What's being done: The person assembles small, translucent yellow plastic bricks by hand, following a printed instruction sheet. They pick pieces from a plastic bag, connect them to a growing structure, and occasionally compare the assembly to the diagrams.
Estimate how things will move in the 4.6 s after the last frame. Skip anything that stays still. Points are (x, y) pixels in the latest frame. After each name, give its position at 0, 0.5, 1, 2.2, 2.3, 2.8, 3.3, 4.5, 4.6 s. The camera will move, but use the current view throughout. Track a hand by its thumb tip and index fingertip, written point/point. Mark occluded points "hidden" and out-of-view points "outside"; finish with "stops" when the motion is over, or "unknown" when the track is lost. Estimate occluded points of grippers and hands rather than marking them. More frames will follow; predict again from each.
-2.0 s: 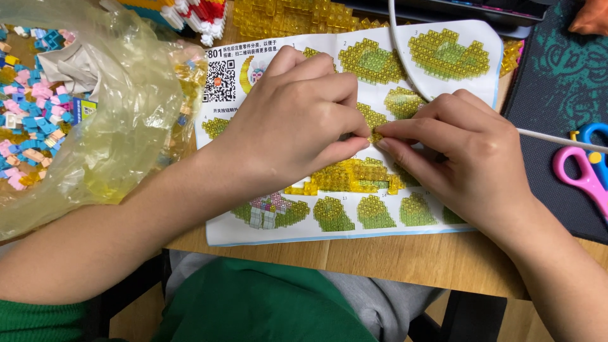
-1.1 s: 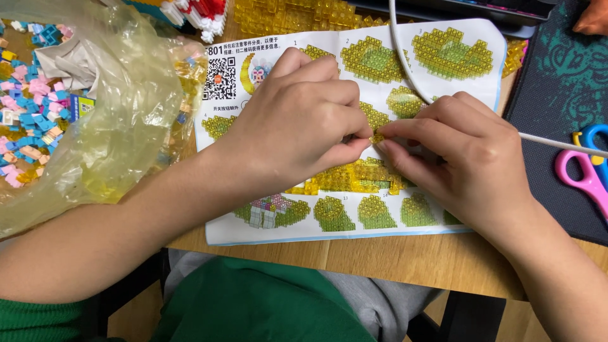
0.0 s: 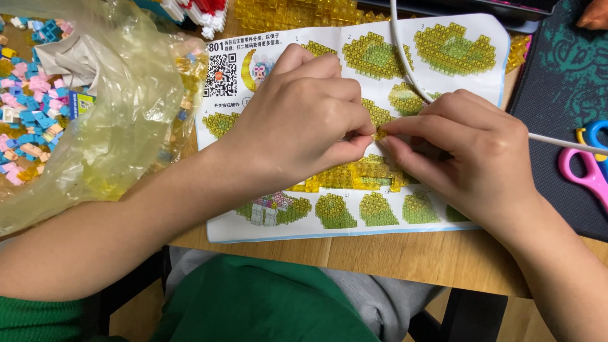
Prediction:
small translucent yellow brick piece: (379, 135) (377, 135) (391, 125) (398, 124) (397, 124) (391, 132) (389, 123) (384, 126) (384, 128)
left hand: (373, 133)/(354, 135) (371, 134)/(352, 135) (385, 125)/(375, 120) (390, 96)/(378, 105) (393, 97)/(377, 107) (385, 116)/(370, 126) (379, 110)/(366, 122) (376, 116)/(358, 132) (377, 117)/(359, 128)
right hand: (387, 137)/(389, 127) (384, 134)/(389, 130) (397, 126)/(401, 117) (403, 124)/(415, 117) (403, 124)/(415, 117) (386, 133)/(392, 128) (395, 129)/(398, 119) (391, 133)/(394, 125) (406, 136)/(403, 117)

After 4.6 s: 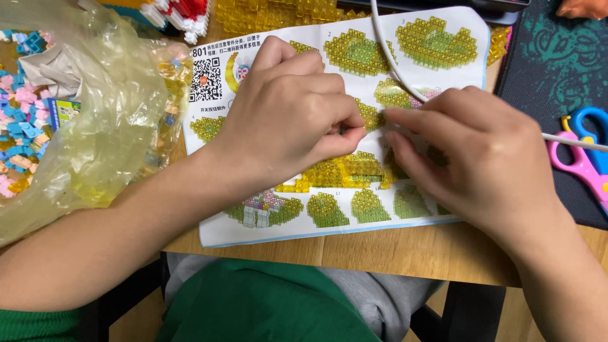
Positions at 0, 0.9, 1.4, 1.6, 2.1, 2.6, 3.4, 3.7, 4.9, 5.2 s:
translucent yellow brick assembly: (334, 172) (334, 172) (335, 171) (335, 170) (339, 166) (334, 153) (334, 153) (334, 154) (340, 157) (339, 161)
small translucent yellow brick piece: (368, 124) (362, 142) (362, 142) (362, 142) (384, 130) (384, 160) (370, 159) stops
left hand: (362, 114)/(345, 125) (351, 164)/(342, 139) (336, 195)/(331, 142) (337, 195)/(330, 143) (334, 182)/(340, 138) (336, 166)/(339, 123) (338, 160)/(325, 126) (338, 168)/(325, 126) (350, 159)/(343, 142) (362, 154)/(346, 152)
right hand: (392, 131)/(388, 113) (368, 145)/(378, 128) (373, 141)/(371, 130) (372, 143)/(365, 124) (390, 135)/(395, 120) (381, 167)/(387, 154) (375, 164)/(380, 155) (375, 164)/(377, 152) (375, 160)/(381, 151) (375, 158)/(377, 152)

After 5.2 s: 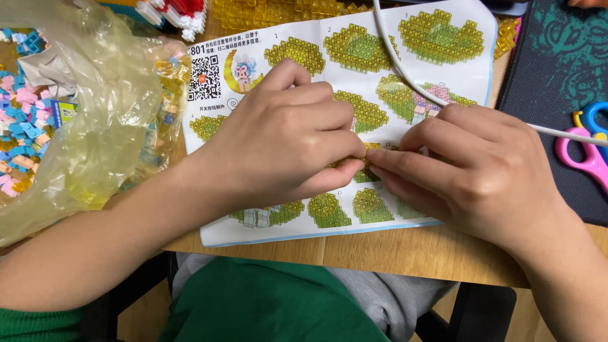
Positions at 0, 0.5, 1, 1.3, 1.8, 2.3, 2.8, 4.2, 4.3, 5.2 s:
translucent yellow brick assembly: (340, 161) (339, 158) (338, 153) (338, 154) (331, 151) stops
left hand: (364, 154)/(348, 152) (362, 151)/(349, 151) (361, 148)/(348, 148) (361, 149)/(350, 148) (338, 166)/(351, 129) (338, 166)/(352, 129) (337, 163)/(354, 131) (364, 150)/(347, 149) (364, 150)/(350, 150) (341, 168)/(353, 131)

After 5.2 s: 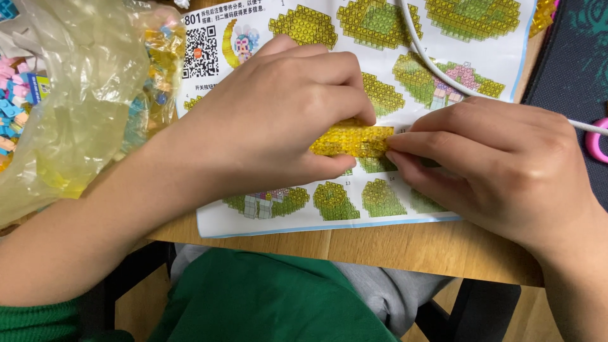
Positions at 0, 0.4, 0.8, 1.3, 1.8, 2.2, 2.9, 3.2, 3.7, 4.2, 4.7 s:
left hand: (350, 159)/(365, 119) (349, 157)/(367, 117) (350, 158)/(366, 120) (348, 159)/(363, 122) (349, 158)/(363, 124) (372, 145)/(360, 126) (380, 147)/(374, 138) (382, 146)/(372, 145) (353, 164)/(373, 121) (354, 162)/(362, 124) (356, 163)/(360, 125)
right hand: (395, 156)/(394, 143) (395, 156)/(391, 141) (394, 157)/(389, 142) (394, 155)/(390, 140) (392, 156)/(392, 139) (385, 154)/(392, 138) (385, 150)/(393, 144) (386, 158)/(392, 145) (388, 157)/(392, 148) (375, 151)/(394, 143) (377, 155)/(406, 145)

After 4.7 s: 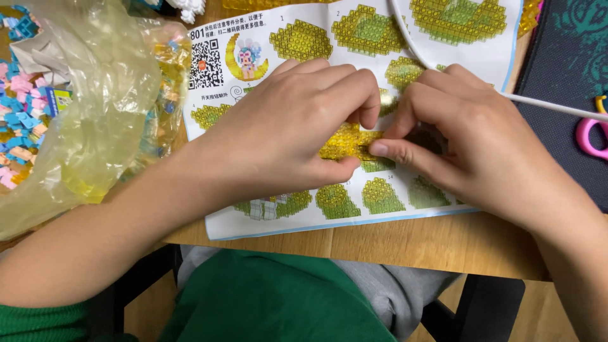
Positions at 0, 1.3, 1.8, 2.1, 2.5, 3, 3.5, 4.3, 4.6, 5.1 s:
translucent yellow brick assembly: (342, 143) (375, 40) (372, 43) (362, 65) (354, 76) (346, 99) (352, 95) (357, 96) (356, 96) (366, 122)
small translucent yellow brick piece: hidden hidden hidden hidden hidden (416, 126) (422, 122) (433, 149) (429, 148) (425, 143)
left hand: (354, 161)/(357, 125) (396, 103)/(384, 74) (396, 116)/(387, 68) (401, 131)/(393, 98) (390, 128)/(344, 86) (399, 120)/(414, 72) (400, 112)/(411, 64) (402, 120)/(419, 71) (407, 119)/(418, 70) (416, 144)/(434, 89)
right hand: (375, 153)/(402, 143) (434, 103)/(409, 119) (411, 144)/(411, 117) (408, 149)/(435, 118) (407, 137)/(481, 63) (429, 125)/(446, 113) (425, 130)/(452, 118) (420, 155)/(462, 146) (423, 159)/(459, 146) (422, 145)/(448, 140)

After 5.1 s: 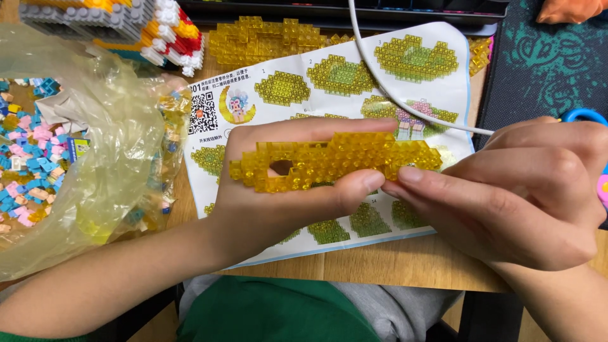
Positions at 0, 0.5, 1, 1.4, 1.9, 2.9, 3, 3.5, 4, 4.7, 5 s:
translucent yellow brick assembly: (334, 161) (333, 165) (332, 166) (332, 165) (325, 140) (328, 164) (329, 165) (326, 135) (333, 121) (356, 94) (357, 103)
small translucent yellow brick piece: (393, 174) (395, 176) (395, 176) (393, 174) (377, 151) (392, 170) (392, 172) hidden hidden hidden hidden
left hand: (373, 179)/(390, 131) (375, 183)/(389, 131) (373, 187)/(390, 135) (370, 184)/(389, 132) (367, 165)/(370, 116) (370, 184)/(380, 132) (373, 186)/(380, 133) (374, 168)/(375, 112) (370, 159)/(376, 124) (372, 156)/(372, 112) (372, 160)/(348, 142)
right hand: (392, 175)/(411, 170) (397, 185)/(414, 173) (399, 187)/(410, 175) (400, 182)/(413, 170) (383, 153)/(394, 143) (398, 178)/(416, 139) (400, 184)/(420, 145) (417, 140)/(403, 156) (399, 153)/(390, 160) (394, 144)/(388, 163) (416, 145)/(388, 158)

